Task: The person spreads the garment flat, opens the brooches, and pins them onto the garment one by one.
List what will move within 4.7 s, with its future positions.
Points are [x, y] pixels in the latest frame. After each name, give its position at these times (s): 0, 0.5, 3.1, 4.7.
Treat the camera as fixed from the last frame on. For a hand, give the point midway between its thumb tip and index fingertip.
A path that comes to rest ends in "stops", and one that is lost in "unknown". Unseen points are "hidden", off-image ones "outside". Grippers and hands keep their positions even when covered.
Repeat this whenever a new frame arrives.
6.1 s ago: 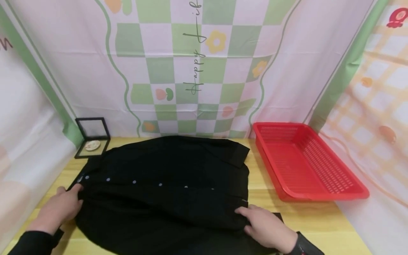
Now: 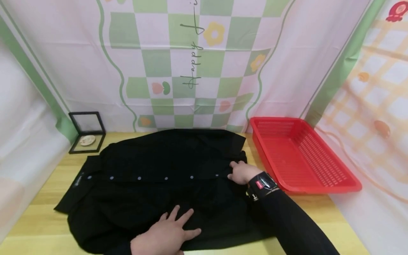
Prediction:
black button-up shirt: [167, 187] [167, 186] [168, 187] [161, 193]
left hand: [204, 246] outside unknown
right hand: [238, 173] [242, 219] [252, 217] [244, 122]

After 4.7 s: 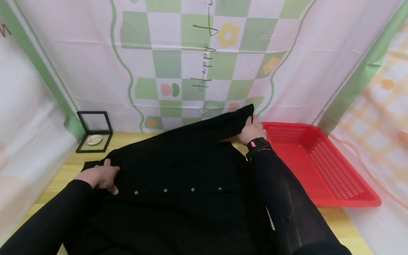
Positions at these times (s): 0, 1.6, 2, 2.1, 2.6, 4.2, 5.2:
right hand: [254, 127] [242, 150] [241, 144] [242, 142] [242, 144] [247, 154] [245, 152]

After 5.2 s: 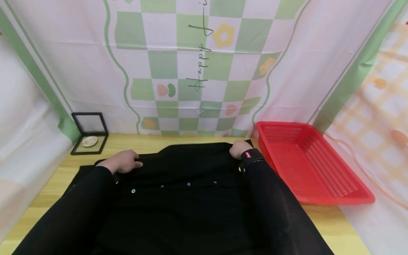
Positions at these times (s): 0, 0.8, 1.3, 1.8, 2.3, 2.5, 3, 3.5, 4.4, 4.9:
left hand: [149, 163] [143, 154] [137, 158] [134, 156] [139, 160] [145, 157] [161, 162] [139, 149] [146, 154] [148, 157]
right hand: [242, 152] [247, 155] [246, 155] [229, 151] [226, 159] [228, 157] [231, 159] [230, 158] [230, 158] [234, 152]

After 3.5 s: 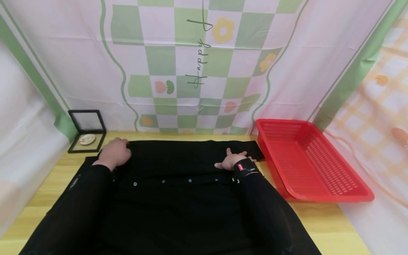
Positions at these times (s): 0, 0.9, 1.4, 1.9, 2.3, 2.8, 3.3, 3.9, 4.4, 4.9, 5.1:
left hand: [137, 148] [144, 152] [147, 156] [157, 182] [157, 182] [156, 183] [131, 241] stops
right hand: [230, 156] [230, 156] [233, 150] [238, 180] [249, 184] [257, 191] [263, 213] [261, 191] [257, 196] [262, 187] [261, 183]

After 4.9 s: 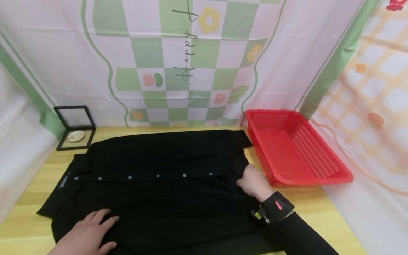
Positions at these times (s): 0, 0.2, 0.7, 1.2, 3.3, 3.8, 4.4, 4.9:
left hand: [127, 234] [128, 234] [127, 233] [123, 241] [64, 227] [63, 229] [99, 251] outside
right hand: [252, 176] [250, 172] [255, 173] [253, 201] [261, 240] [263, 242] [272, 243] [278, 244]

